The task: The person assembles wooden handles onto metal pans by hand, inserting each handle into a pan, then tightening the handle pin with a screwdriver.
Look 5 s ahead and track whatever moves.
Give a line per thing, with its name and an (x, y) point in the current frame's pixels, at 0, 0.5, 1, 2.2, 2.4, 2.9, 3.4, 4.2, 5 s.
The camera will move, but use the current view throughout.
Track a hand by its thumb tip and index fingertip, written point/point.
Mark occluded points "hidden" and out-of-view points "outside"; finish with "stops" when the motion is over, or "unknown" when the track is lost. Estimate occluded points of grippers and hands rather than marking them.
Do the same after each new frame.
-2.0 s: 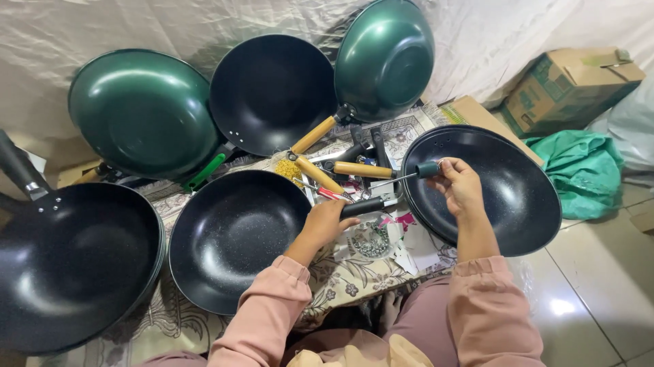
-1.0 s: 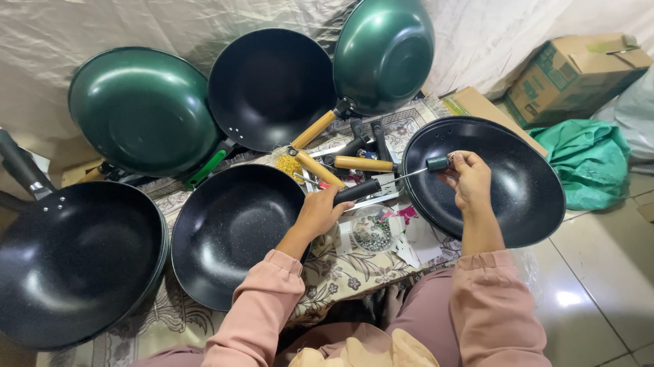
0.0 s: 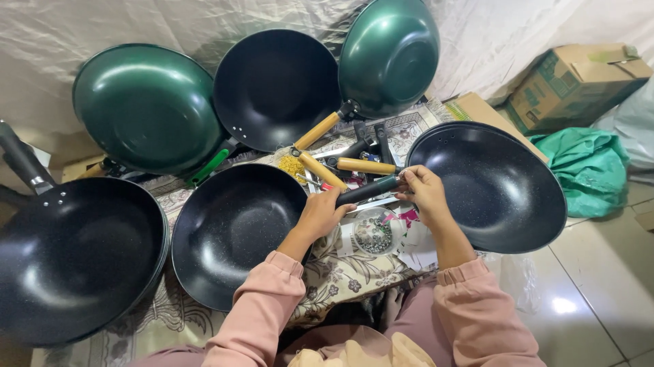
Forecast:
black wok with black handle: (243, 236) (243, 236) (242, 237) (247, 261) (248, 265) (246, 265) (241, 268) stops
dark green handle cap with metal pin: (387, 183) (387, 190) (386, 186) (372, 176) (371, 176) (369, 177) stops
left hand: (354, 207)/(341, 197) (355, 210)/(343, 201) (354, 207)/(341, 197) (352, 202)/(336, 196) (350, 204)/(334, 198) (371, 195)/(354, 176) (369, 189)/(358, 179) stops
right hand: (408, 170)/(402, 174) (395, 187)/(396, 177) (390, 199)/(386, 177) (382, 182)/(374, 169) (380, 182)/(370, 169) (379, 184)/(369, 171) (384, 172)/(368, 160) (384, 170)/(375, 165) (383, 169)/(375, 166)

